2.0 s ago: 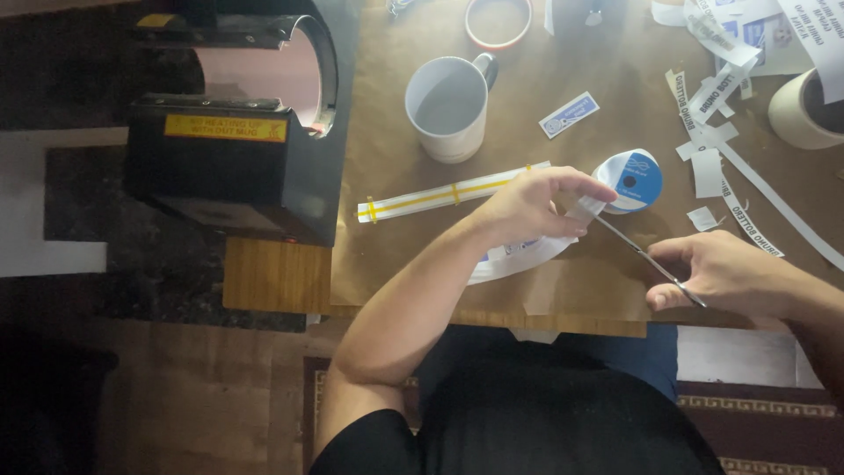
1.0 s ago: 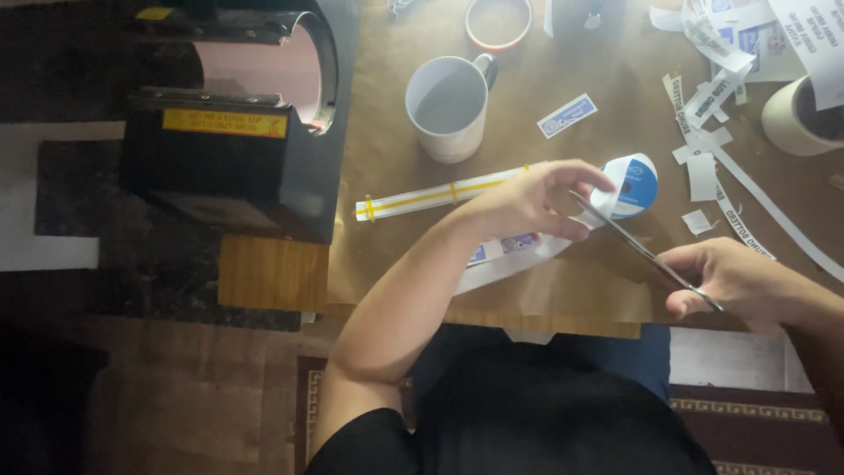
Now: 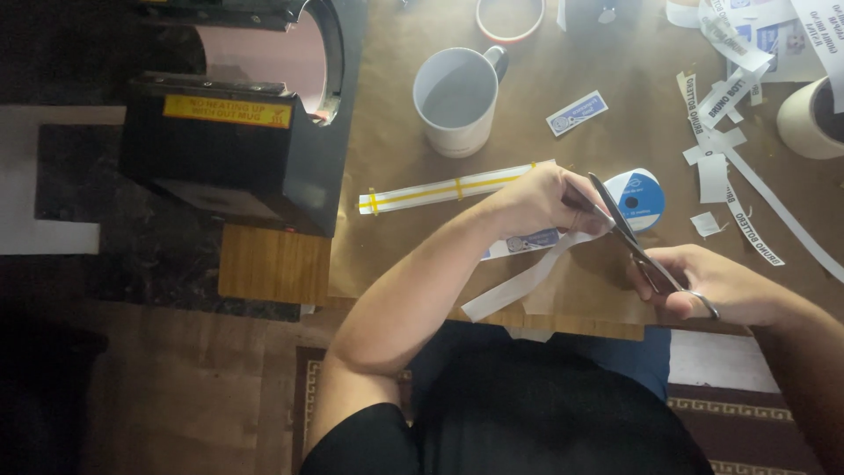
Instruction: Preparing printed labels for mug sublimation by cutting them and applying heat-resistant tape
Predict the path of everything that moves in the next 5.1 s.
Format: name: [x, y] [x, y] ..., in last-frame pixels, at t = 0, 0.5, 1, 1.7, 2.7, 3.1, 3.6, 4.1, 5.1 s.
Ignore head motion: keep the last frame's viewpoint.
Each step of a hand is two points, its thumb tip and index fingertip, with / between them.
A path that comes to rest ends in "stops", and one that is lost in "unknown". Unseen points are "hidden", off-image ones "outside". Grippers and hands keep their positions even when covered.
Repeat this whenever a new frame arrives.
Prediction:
metal scissors: [642, 253] [639, 253] [631, 251] [747, 208] outside [837, 235] [841, 225] [833, 222] [843, 225]
length of white ribbon: [525, 282] [526, 283] [525, 283] [538, 276] outside outside outside outside outside
left hand: [606, 232]/[608, 221] [606, 231]/[604, 224] [603, 232]/[600, 225] [606, 229]/[631, 174] outside outside outside outside outside
right hand: [672, 302]/[653, 299] [654, 309]/[676, 293] [636, 305]/[666, 293] [690, 271]/[694, 266] [775, 289]/[783, 279] [746, 278]/[755, 274] [756, 262]/[771, 266] [749, 253]/[767, 265] [756, 255]/[771, 264]

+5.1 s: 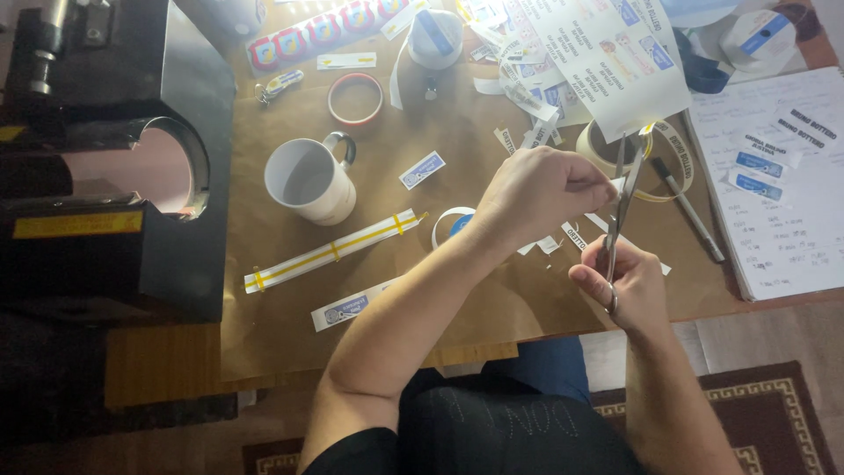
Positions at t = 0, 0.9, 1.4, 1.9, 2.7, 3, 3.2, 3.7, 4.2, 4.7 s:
right hand: [567, 266]/[582, 271] [568, 270]/[585, 271] [569, 276]/[583, 271] [571, 268]/[587, 267] [566, 278]/[581, 269] [565, 282]/[581, 272] [563, 280]/[582, 271] [559, 274]/[582, 270] [567, 287]/[579, 272] [559, 267]/[584, 267]

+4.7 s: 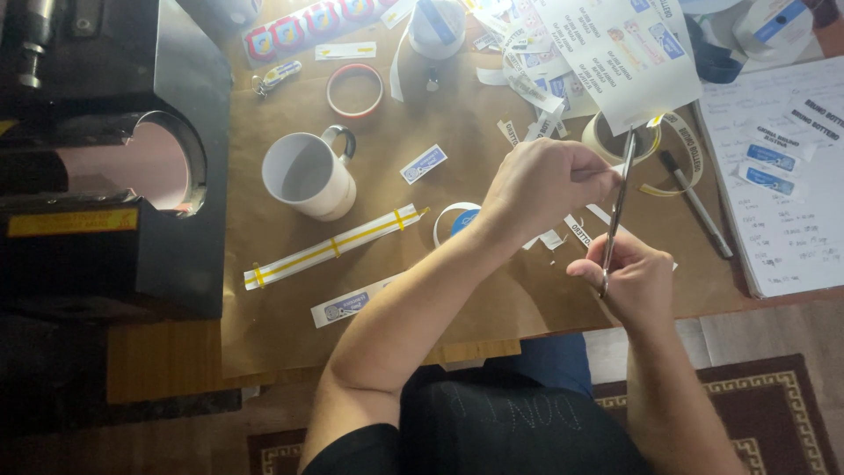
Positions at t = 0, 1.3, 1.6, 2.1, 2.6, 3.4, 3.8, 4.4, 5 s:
metal scissors: [615, 218] [658, 231] [659, 231] [647, 234] hidden hidden hidden hidden hidden
length of white ribbon: [615, 172] [589, 159] [637, 193] [622, 247] [572, 282] [389, 278] [379, 288] [382, 289] [381, 303]
left hand: [607, 182]/[608, 177] [594, 170]/[584, 181] [644, 199]/[635, 204] [608, 245]/[623, 189] [531, 323]/[528, 274] [311, 304]/[319, 304] [307, 310]/[307, 310] [323, 318]/[311, 306] [347, 313]/[333, 309]
right hand: [564, 264]/[589, 263] [646, 282]/[691, 259] [649, 285]/[710, 250] [666, 287]/[686, 266] [605, 251]/[604, 244] [452, 247]/[457, 241] [446, 254]/[450, 253] [437, 264]/[439, 250] [422, 292]/[427, 287]

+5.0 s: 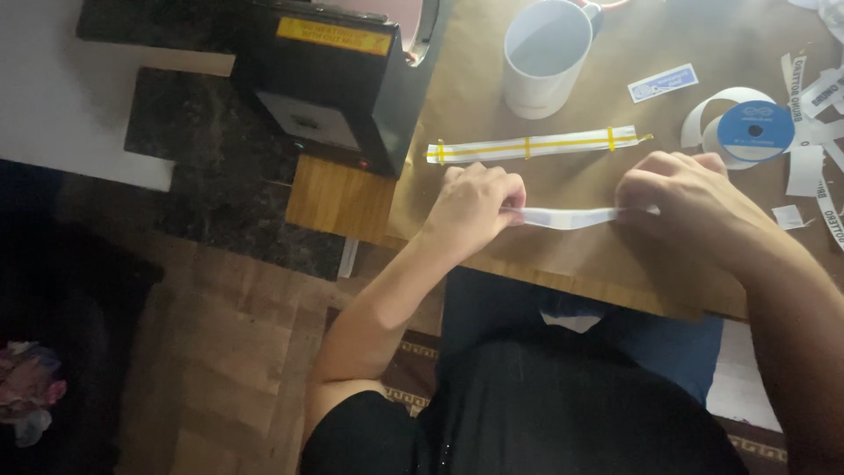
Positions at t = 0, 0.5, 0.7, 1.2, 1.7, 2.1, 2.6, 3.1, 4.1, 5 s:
length of white ribbon: [567, 219] [553, 262] [553, 254] [583, 239] [591, 239] [567, 251] [562, 254] [578, 236] [573, 244] [590, 223]
paper strip with two blue printed labels: [567, 212] [580, 247] [579, 243] [634, 244] [607, 247] [617, 239] [623, 268] [636, 251] [623, 243] [624, 226]
left hand: [524, 218]/[514, 209] [508, 216]/[508, 216] [505, 217]/[507, 216] [546, 219]/[537, 216] [548, 229]/[549, 224] [555, 245]/[548, 233] [549, 238]/[551, 228] [546, 231]/[551, 222] [555, 245]/[566, 227] [548, 228]/[561, 215]
right hand: [620, 223]/[626, 220] [700, 297]/[714, 211] [706, 301]/[727, 212] [681, 284]/[717, 205] [601, 260]/[595, 228] [607, 289]/[595, 211] [567, 276]/[593, 223] [584, 245]/[596, 232] [558, 245]/[590, 235] [628, 236]/[616, 213]

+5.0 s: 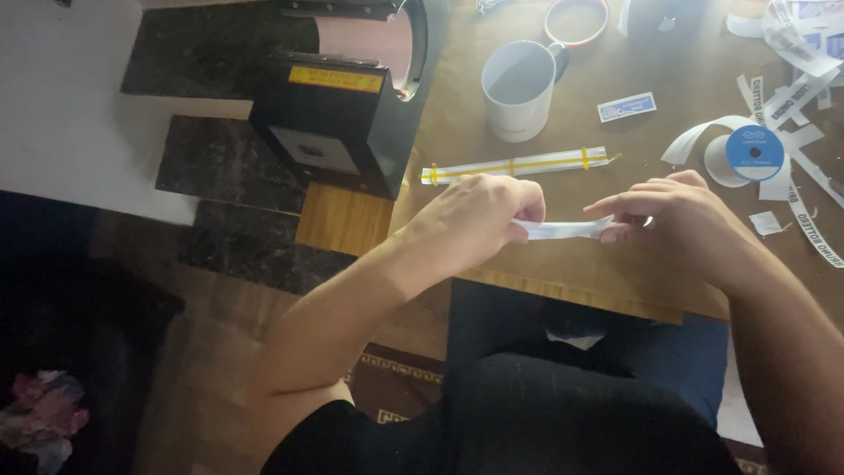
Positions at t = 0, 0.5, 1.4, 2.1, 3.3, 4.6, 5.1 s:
length of white ribbon: [564, 231] [575, 227] [567, 235] [566, 238] [567, 239] [578, 241] [575, 242]
paper strip with two blue printed labels: [580, 226] [574, 232] [564, 242] [562, 244] hidden hidden hidden
left hand: [524, 235]/[534, 223] [510, 219]/[511, 225] [580, 316]/[586, 259] [562, 314]/[564, 254] stops
right hand: [603, 242]/[591, 222] [647, 219]/[621, 228] [643, 250]/[621, 226] [618, 255]/[619, 226] [622, 253]/[624, 233] [642, 270]/[648, 227] [632, 258]/[637, 224]

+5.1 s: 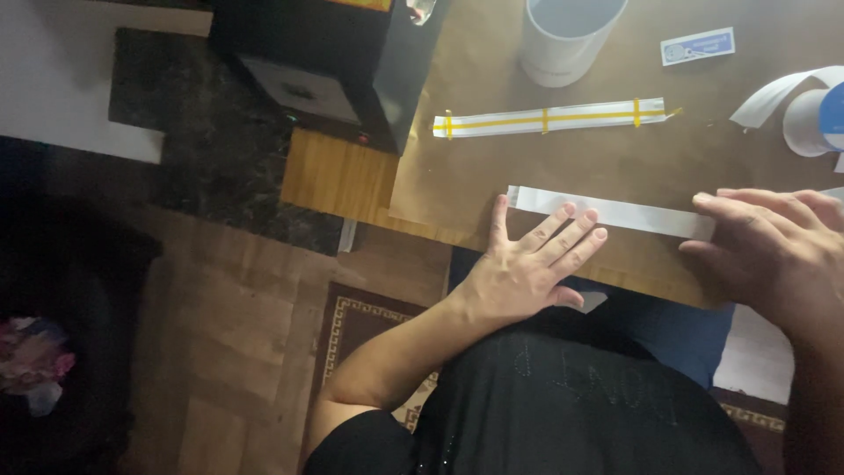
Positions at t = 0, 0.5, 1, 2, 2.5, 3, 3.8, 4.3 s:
red heat tape roll: hidden hidden hidden outside outside outside outside [712, 210]
left hand: [590, 297]/[603, 232] [585, 300]/[604, 232] [572, 300]/[575, 223] [551, 304]/[557, 286] [589, 292]/[596, 283] [568, 276]/[573, 269] [519, 273]/[522, 267] [682, 270]/[724, 188]
right hand: [683, 240]/[698, 202] [629, 247]/[621, 232] [627, 241]/[614, 223] outside unknown

